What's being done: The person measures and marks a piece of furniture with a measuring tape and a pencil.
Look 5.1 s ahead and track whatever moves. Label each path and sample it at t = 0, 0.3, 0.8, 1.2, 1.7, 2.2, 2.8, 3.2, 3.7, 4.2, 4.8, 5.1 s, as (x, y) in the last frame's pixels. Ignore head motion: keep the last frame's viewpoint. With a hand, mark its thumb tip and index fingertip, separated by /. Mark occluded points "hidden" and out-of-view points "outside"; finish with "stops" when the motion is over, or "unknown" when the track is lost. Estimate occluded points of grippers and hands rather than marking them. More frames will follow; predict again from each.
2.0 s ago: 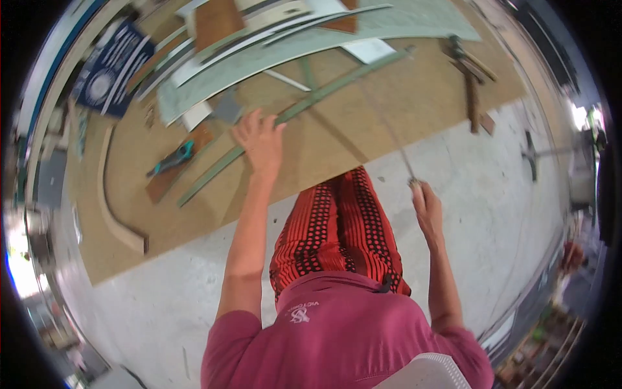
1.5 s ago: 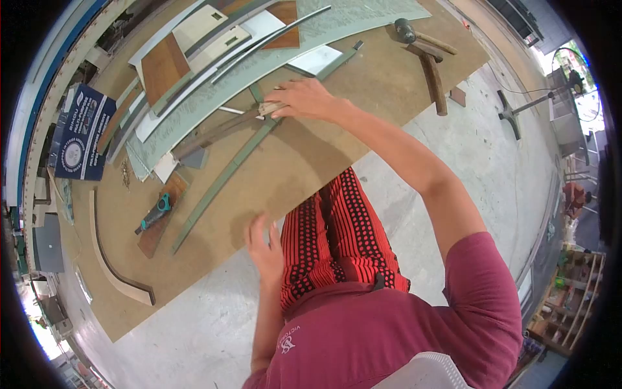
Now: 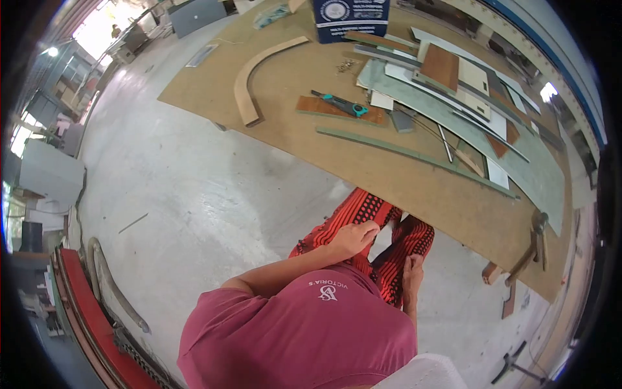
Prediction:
left hand: (376, 233)/(376, 229) (381, 215)/(382, 211) (395, 225)/(396, 216) (393, 257)/(400, 249) (407, 260)/(410, 254) (424, 267)/(423, 261) (427, 259)/(415, 254) (441, 263)/(425, 262) (390, 287)/(382, 293) (411, 253)/(404, 255) (433, 221)/(424, 226) (475, 222)/(465, 226)
right hand: (409, 258)/(411, 257) (411, 260)/(412, 263) (439, 284)/(444, 280) (439, 302)/(444, 303) (451, 283)/(453, 280) (457, 280)/(455, 280) (441, 327)/(443, 322) (430, 377)/(433, 372) (470, 339)/(471, 334) (481, 291)/(482, 291) (503, 300)/(495, 308) (498, 321)/(490, 326)

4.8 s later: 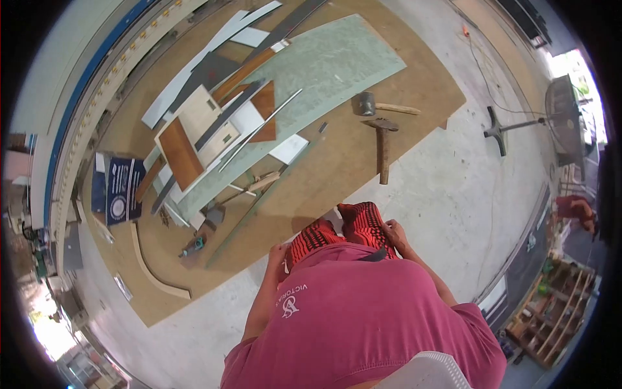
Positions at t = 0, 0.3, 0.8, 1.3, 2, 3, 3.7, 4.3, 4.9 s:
metal hammer with wooden handle: (383, 150) (383, 150) (383, 150) (383, 150) (390, 138) (413, 127) (412, 120) stops
black rubber mallet with wooden handle: (386, 107) (386, 107) (386, 107) (386, 107) (386, 107) (386, 107) (382, 107) (389, 93) (386, 94)
left hand: (288, 244)/(288, 250) (305, 217)/(304, 223) (389, 201)/(384, 210) (392, 180)/(377, 181) (403, 166)/(393, 174) (431, 127)/(430, 133) (433, 120)/(432, 125) (432, 119)/(434, 124) (434, 113)/(433, 117)
right hand: (382, 223)/(387, 224) (401, 226)/(401, 227) (451, 222)/(449, 225) (450, 181)/(448, 183) (455, 153)/(454, 156) (437, 101)/(432, 95) (417, 110)/(410, 100) (421, 81)/(414, 77) (480, 130)/(478, 126)

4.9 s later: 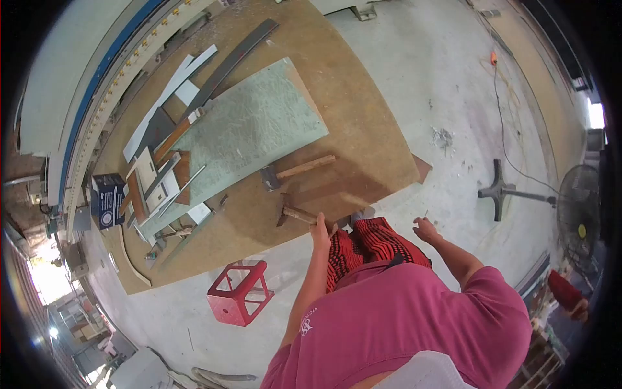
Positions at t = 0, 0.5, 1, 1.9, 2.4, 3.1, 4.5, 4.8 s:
metal hammer with wooden handle: (301, 216) (311, 207) (312, 208) (312, 208) (312, 208) (312, 208) hidden hidden
left hand: (321, 214)/(323, 216) (335, 216)/(335, 215) (311, 288)/(310, 290) (376, 261)/(376, 259) (370, 256)/(374, 259) (274, 295)/(268, 282) outside unknown
right hand: (414, 229)/(416, 221) (411, 256)/(413, 251) (400, 230)/(399, 225) (391, 171)/(386, 171) (413, 181)/(414, 180) (450, 82)/(440, 30) outside unknown

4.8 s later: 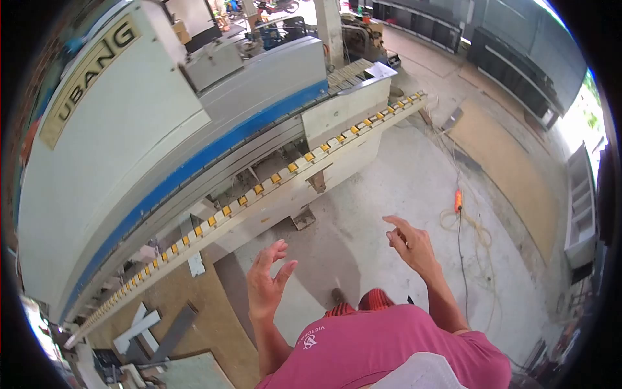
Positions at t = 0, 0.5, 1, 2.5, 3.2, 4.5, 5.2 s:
left hand: (296, 262)/(280, 241) (350, 151)/(268, 121) (451, 67)/(430, 51) (439, 29)/(432, 27) (418, 15)/(414, 15) (421, 6)/(420, 4) (422, 3)/(421, 3)
right hand: (390, 236)/(387, 221) (530, 155)/(548, 141) (538, 114)/(534, 108) (473, 41)/(473, 40) (459, 30)/(459, 30) (456, 19)/(456, 21) (454, 18)/(455, 19)

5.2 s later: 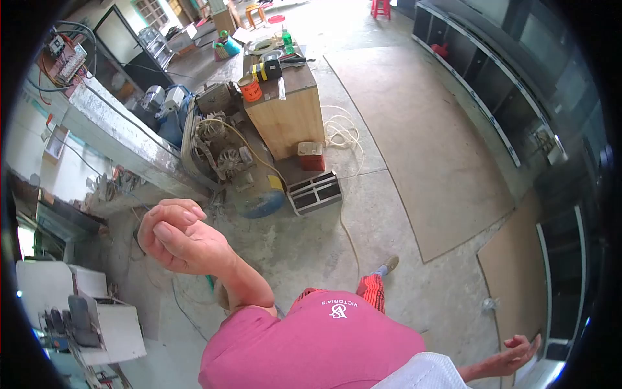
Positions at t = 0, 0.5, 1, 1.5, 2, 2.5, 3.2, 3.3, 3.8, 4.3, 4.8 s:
left hand: (155, 225)/(160, 210) (417, 59)/(404, 65) (381, 15)/(378, 13) (375, 12)/(374, 10) (370, 7)/(369, 6) (437, 17)/(438, 19) (547, 51)/(541, 38) (556, 64)/(551, 51) unknown
right hand: (528, 345)/(533, 335) (554, 131)/(550, 123) (536, 88)/(533, 92) (439, 18)/(439, 19) (437, 9)/(437, 11) (522, 46)/(537, 49) unknown

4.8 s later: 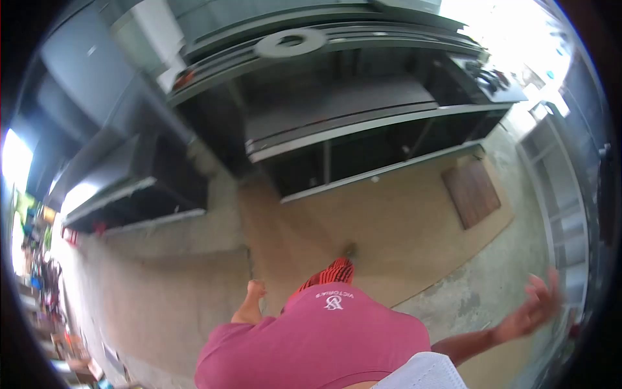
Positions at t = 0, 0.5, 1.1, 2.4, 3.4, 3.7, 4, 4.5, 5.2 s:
yellow and black tape measure: hidden (497, 81) (497, 81) (499, 82) (502, 86) (500, 84) (502, 83) (520, 85) (523, 94)
left hand: (264, 293)/(262, 288) (381, 156)/(377, 158) (476, 98)/(472, 97) (502, 85)/(499, 76) (505, 91)/(504, 82) (504, 91)/(503, 81) (508, 90)/(502, 77) (521, 81)/(519, 82) (524, 89)/(522, 90)
right hand: (536, 292)/(546, 282) (527, 206)/(532, 199) (537, 129)/(537, 123) (539, 110)/(538, 108) (534, 106)/(532, 104) (533, 105)/(531, 102) (533, 105)/(530, 103) (534, 98)/(532, 93) (528, 91)/(527, 94)

